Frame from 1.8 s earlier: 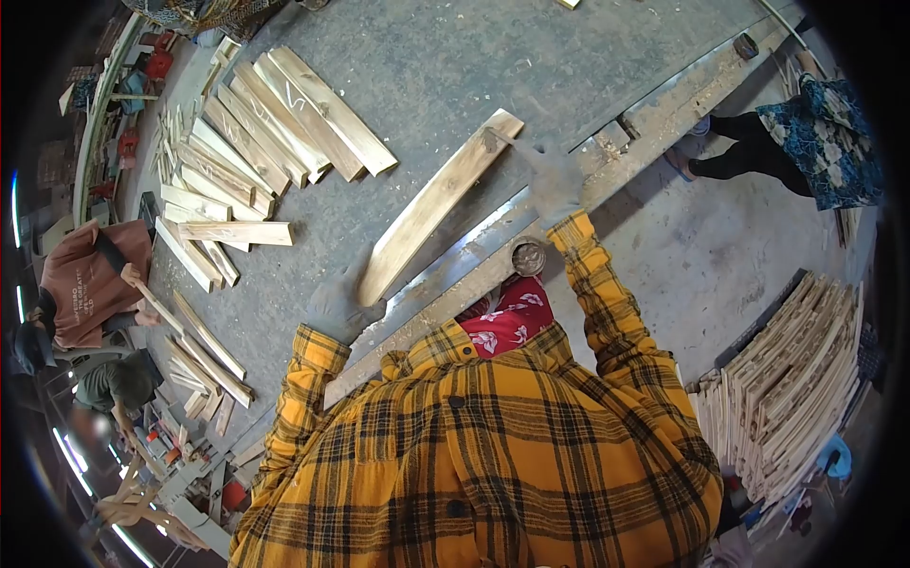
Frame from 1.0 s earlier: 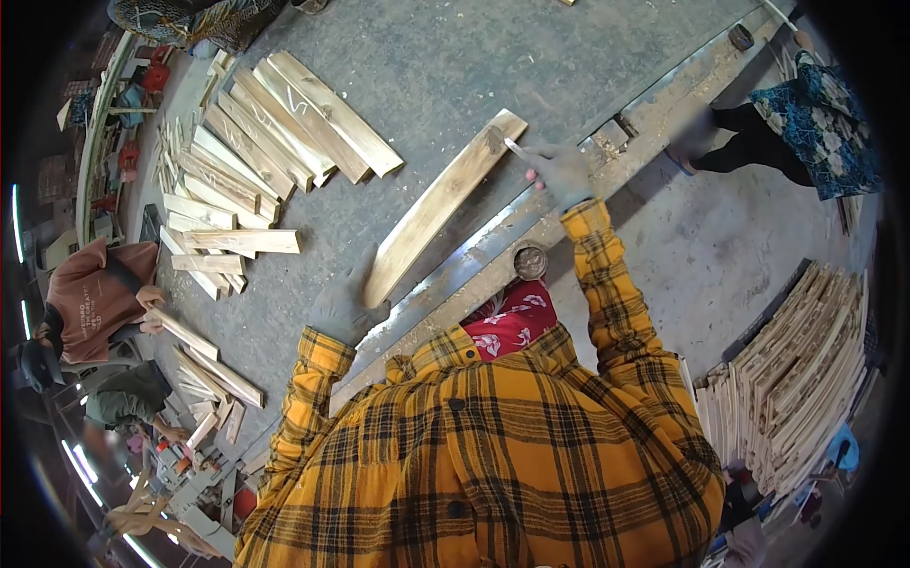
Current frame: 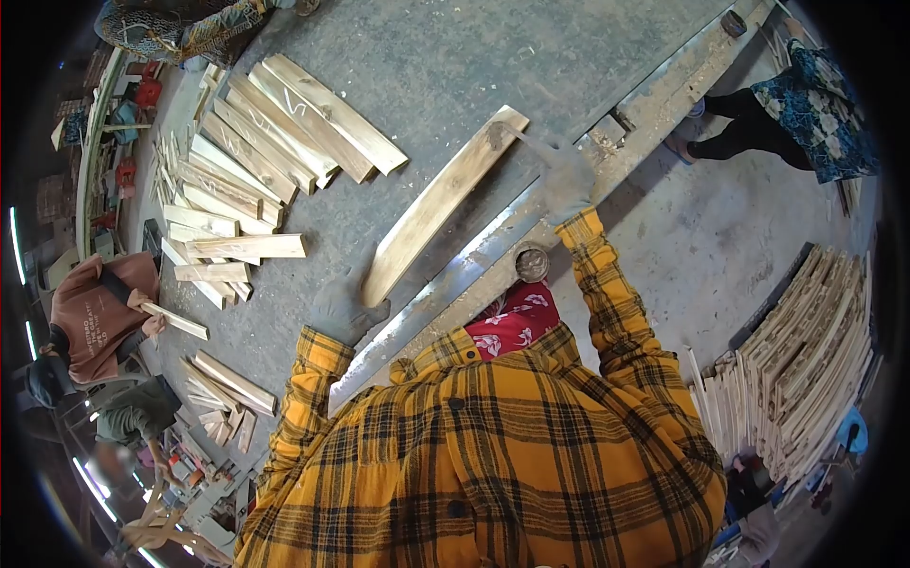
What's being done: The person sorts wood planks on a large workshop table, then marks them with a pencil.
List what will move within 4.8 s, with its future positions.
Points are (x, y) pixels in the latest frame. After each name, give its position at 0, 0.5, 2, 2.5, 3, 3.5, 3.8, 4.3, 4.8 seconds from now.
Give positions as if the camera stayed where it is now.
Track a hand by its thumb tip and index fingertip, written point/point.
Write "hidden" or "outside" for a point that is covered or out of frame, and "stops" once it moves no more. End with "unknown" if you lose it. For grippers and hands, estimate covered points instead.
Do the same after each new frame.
thin metal putty knife: (526, 141) (526, 145) (524, 185) (536, 281) (529, 189) (520, 185) (520, 184) (528, 175) (525, 174)
wood plank with chalk slash: (441, 202) (441, 201) (451, 197) (446, 228) stops
left hand: (381, 305)/(368, 243) (384, 307)/(369, 241) (388, 304)/(374, 243) (389, 317)/(374, 261) (386, 322)/(370, 262) stops
right hand: (546, 160)/(528, 139) (546, 166)/(525, 143) (552, 205)/(541, 192) (547, 283)/(547, 282) (540, 200)/(537, 190) (537, 201)/(531, 190) (534, 199)/(531, 186) (537, 193)/(533, 180) (542, 194)/(533, 179)

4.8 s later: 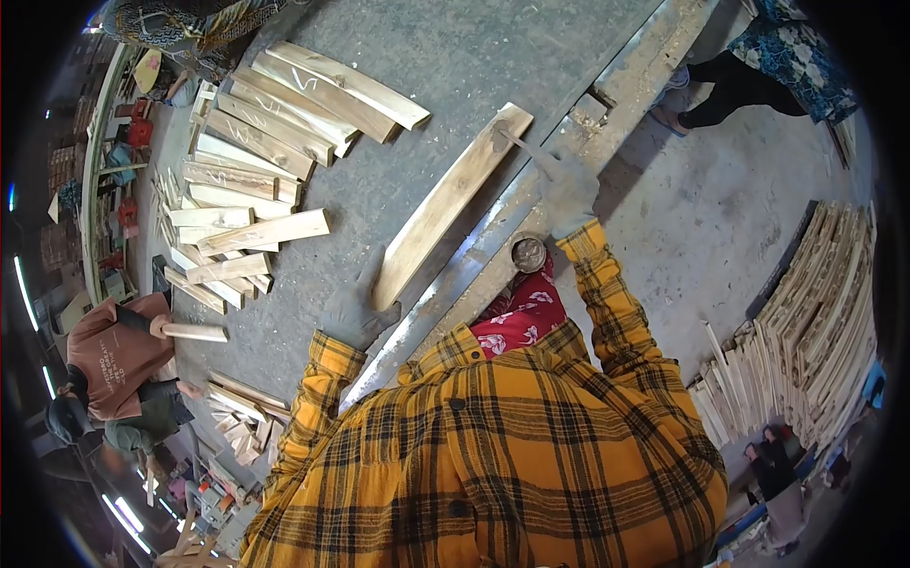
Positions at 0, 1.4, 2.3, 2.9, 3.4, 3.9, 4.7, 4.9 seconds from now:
thin metal putty knife: (523, 145) (520, 164) (492, 162) (495, 153) (477, 165) (597, 138) (519, 221) (533, 218)
wood plank with chalk slash: (448, 202) (415, 240) (420, 236) (419, 238) (418, 236) outside stops
brown plank with chalk zigzag: (326, 95) (326, 95) (326, 95) (326, 95) (326, 95) (326, 95) (304, 79) (339, 91)
left hand: (394, 309)/(375, 246) (369, 311)/(402, 312) (382, 324)/(403, 316) (383, 327)/(404, 317) (387, 327)/(403, 315) (481, 34)/(428, 13) (398, 83)/(353, 82) (434, 113)/(373, 107)
right hand: (542, 164)/(531, 149) (530, 179)/(527, 165) (515, 180)/(500, 161) (520, 175)/(503, 157) (508, 184)/(493, 167) (609, 157)/(603, 139) (544, 234)/(535, 224) (558, 232)/(550, 222)

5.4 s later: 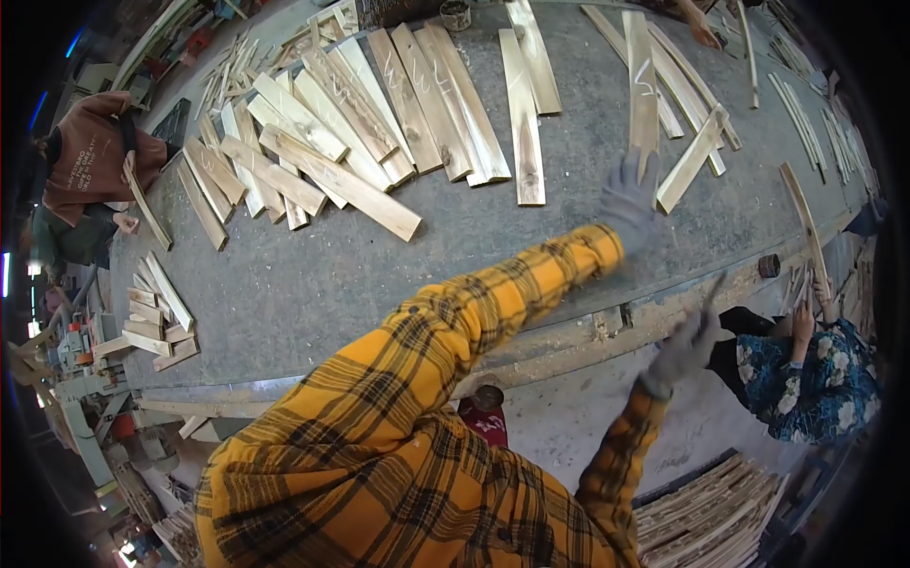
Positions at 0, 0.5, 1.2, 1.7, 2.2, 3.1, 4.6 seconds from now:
thin metal putty knife: (710, 298) (533, 178) (471, 213) (459, 342) (482, 410) (380, 406) (405, 382)
pale plank with dark knot: (523, 116) (501, 98) (376, 156) (362, 304) (395, 378) (397, 366) (369, 356)
left hand: (648, 205)/(647, 152) (487, 109)/(479, 88) (290, 226)/(281, 200) (405, 298)/(443, 320) (360, 336)/(409, 358) (358, 330)/(404, 351) (328, 371)/(305, 319)
right hand: (694, 314)/(697, 306) (521, 195)/(546, 173) (463, 245)/(490, 221) (449, 377)/(461, 346) (487, 414)/(492, 410) (405, 429)/(400, 416) (415, 405)/(415, 390)

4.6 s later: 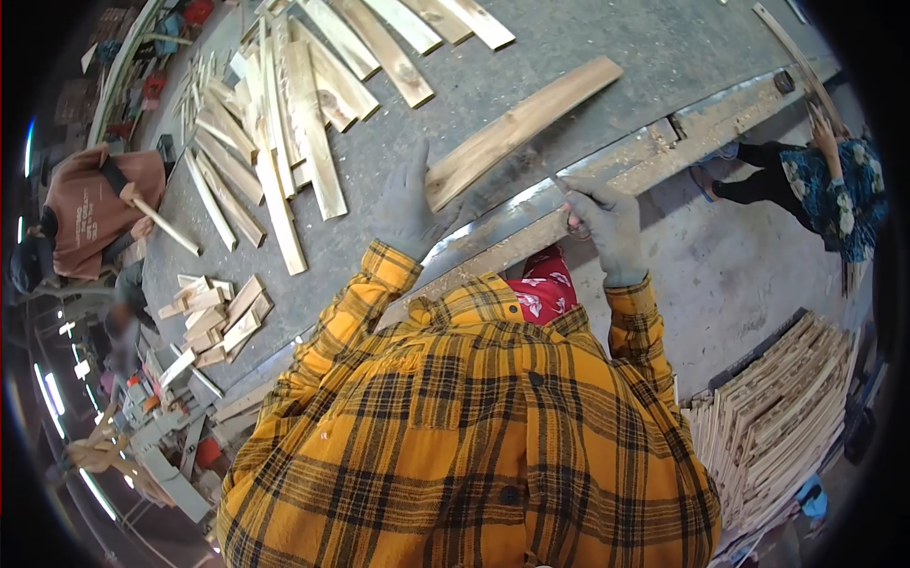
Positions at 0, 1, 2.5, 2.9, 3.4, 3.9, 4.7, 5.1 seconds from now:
thin metal putty knife: (552, 176) (454, 199) (524, 71) (440, 19) (545, 134) (551, 256) (541, 256) (553, 255)
pale plank with dark knot: (523, 128) (507, 126) outside stops
tan plank with knots: (384, 50) (384, 50) (367, 30) (369, 37) (460, 81) (484, 175) outside outside
brown plank with chalk 3: (438, 17) (438, 17) (438, 17) outside (377, 46) (377, 46) (377, 46) (367, 36)
left hand: (457, 200)/(422, 140) (453, 193)/(412, 138) (412, 31)/(407, 29) (392, 79)/(376, 75) (494, 151)/(506, 138) (452, 262)/(463, 238) (508, 39)/(481, 29) (432, 88)/(415, 82)
right hand: (570, 198)/(563, 184) (499, 225)/(480, 205) (543, 79)/(539, 69) (446, 37)/(454, 16) (530, 162)/(525, 151) (567, 260)/(566, 257) (548, 264)/(550, 265) (574, 265)/(571, 257)

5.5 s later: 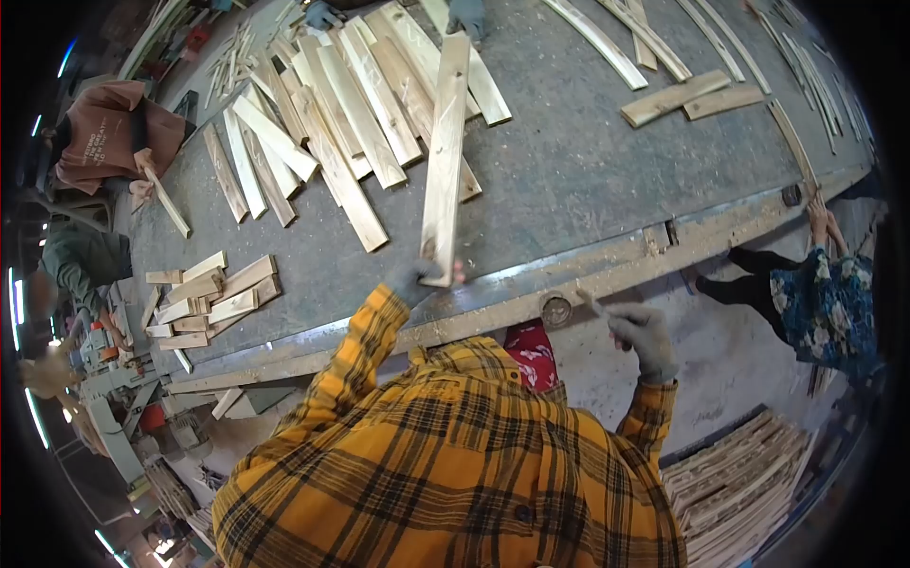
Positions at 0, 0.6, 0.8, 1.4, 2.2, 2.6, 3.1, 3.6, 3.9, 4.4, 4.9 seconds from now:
thin metal putty knife: (594, 305) (561, 199) (558, 200) (557, 203) (550, 234) (464, 297) (456, 309) (459, 316) (467, 310) (489, 288) (494, 308)
brown plank with chalk 3: (446, 159) (483, 247) (486, 247) (488, 244) (509, 224) (495, 246) (500, 247) (508, 248) (512, 247) (516, 241) (517, 239)
left hand: (436, 273)/(449, 245) (413, 315)/(418, 320) (415, 312)/(416, 322) (415, 309)/(416, 313) (444, 296)/(447, 277) (403, 247)/(471, 277) (403, 242)/(478, 272) (414, 242)/(486, 272) (417, 240)/(487, 273) (422, 235)/(491, 271) (423, 229)/(491, 269)
right hand: (611, 319)/(606, 315) (572, 218)/(569, 203) (576, 220)/(566, 210) (575, 219)/(566, 205) (566, 264)/(560, 246) (497, 325)/(491, 305) (489, 343)/(478, 320) (494, 344)/(487, 325) (500, 340)/(493, 320) (513, 327)/(505, 302) (521, 337)/(513, 315)

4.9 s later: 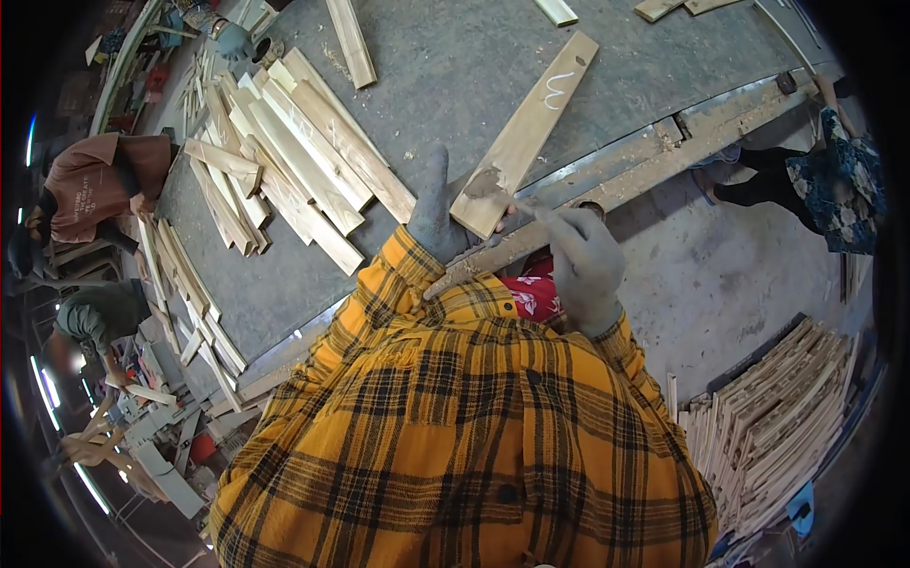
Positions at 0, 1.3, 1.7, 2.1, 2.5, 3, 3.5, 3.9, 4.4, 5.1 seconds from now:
thin metal putty knife: (520, 206) (562, 173) (475, 179) (483, 177) (611, 158) (634, 168) (590, 227) (594, 230) (587, 239) (607, 239)
brown plank with chalk 3: (526, 133) (516, 122) (511, 127) (521, 122) (557, 87) outside outside outside outside hidden
long tan plank with chalk line: (354, 151) (354, 151) (354, 151) (354, 151) (354, 151) (354, 151) (399, 158) (454, 152) (459, 191) (603, 28)
left hand: (425, 144)/(507, 174) (462, 209)/(436, 165) (457, 204)/(409, 144) (459, 203)/(425, 144) (532, 177)/(524, 154) (503, 82)/(462, 68) (437, 235)/(439, 206) (461, 248)/(431, 209) (435, 253)/(452, 237) (566, 34)/(599, 56)
right hand: (556, 232)/(542, 208) (578, 205)/(571, 183) (513, 213)/(497, 185) (523, 211)/(503, 180) (634, 186)/(626, 166) (651, 186)/(645, 171) (596, 232)/(597, 228) (596, 230)/(596, 227) (595, 241)/(596, 242) (623, 253)/(620, 243)

